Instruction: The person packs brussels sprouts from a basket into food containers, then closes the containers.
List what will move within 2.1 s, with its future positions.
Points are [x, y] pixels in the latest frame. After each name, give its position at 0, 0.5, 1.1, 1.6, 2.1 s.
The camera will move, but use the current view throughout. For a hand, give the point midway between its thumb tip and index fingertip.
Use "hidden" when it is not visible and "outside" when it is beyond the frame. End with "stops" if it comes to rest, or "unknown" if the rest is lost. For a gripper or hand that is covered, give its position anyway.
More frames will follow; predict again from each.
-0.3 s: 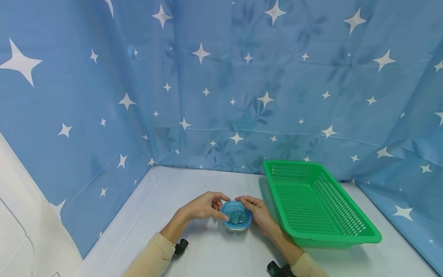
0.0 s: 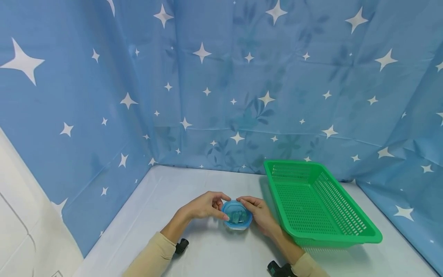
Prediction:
right hand: [242, 201] [238, 204] [233, 206] stops

